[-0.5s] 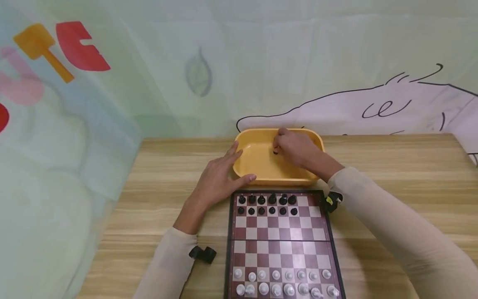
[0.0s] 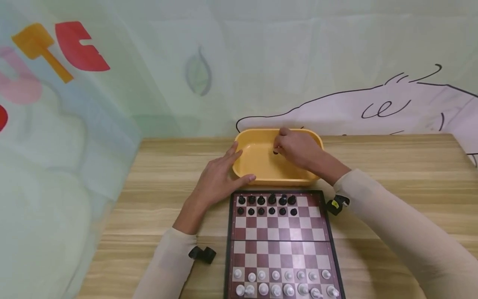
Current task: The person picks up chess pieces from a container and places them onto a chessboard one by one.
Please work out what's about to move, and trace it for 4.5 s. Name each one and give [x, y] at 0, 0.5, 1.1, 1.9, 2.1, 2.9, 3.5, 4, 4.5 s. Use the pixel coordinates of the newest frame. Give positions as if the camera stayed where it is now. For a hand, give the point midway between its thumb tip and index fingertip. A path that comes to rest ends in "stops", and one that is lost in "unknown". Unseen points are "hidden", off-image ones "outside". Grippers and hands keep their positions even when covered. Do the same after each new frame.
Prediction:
black chess pawn: [276, 151] [282, 155] [289, 164] [296, 175] [297, 178] [302, 195] [301, 202] [301, 208] [300, 209]
right hand: [267, 149] [273, 155] [281, 163] [290, 174] [291, 178] [294, 193] [293, 200] [293, 204] [293, 207]

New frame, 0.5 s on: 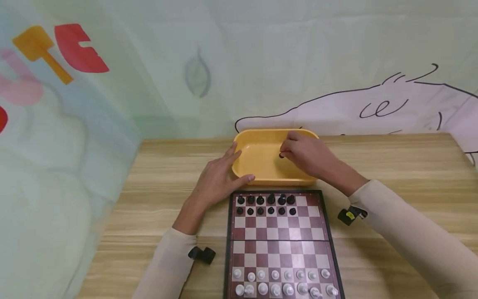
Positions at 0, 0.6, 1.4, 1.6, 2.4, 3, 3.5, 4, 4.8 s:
black chess pawn: [282, 155] [289, 163] [296, 174] [297, 178] [302, 194] [301, 201] [301, 207] stops
right hand: [273, 155] [280, 163] [289, 173] [290, 178] [294, 192] [292, 199] [293, 204] [292, 206] [291, 208]

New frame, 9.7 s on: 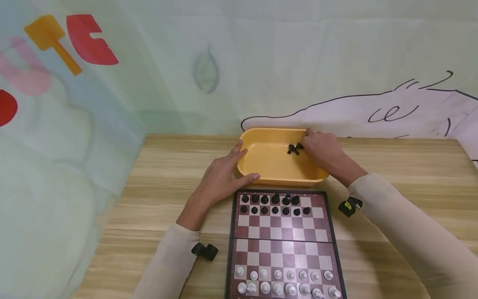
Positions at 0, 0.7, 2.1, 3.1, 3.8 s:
black chess knight: [300, 146] [300, 151] [297, 158] [298, 166] [300, 169]
right hand: [299, 146] [296, 149] [292, 159] [292, 166] [295, 169]

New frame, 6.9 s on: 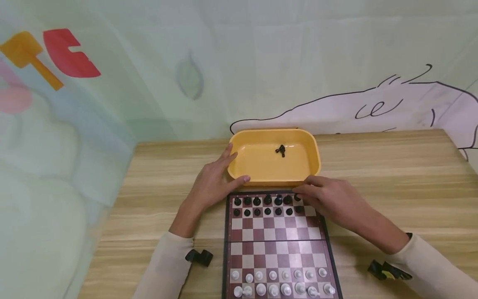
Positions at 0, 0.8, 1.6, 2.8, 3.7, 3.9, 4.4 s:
right hand: [288, 195] [287, 198] [288, 198] [288, 193] [279, 168] [277, 164] [275, 154]

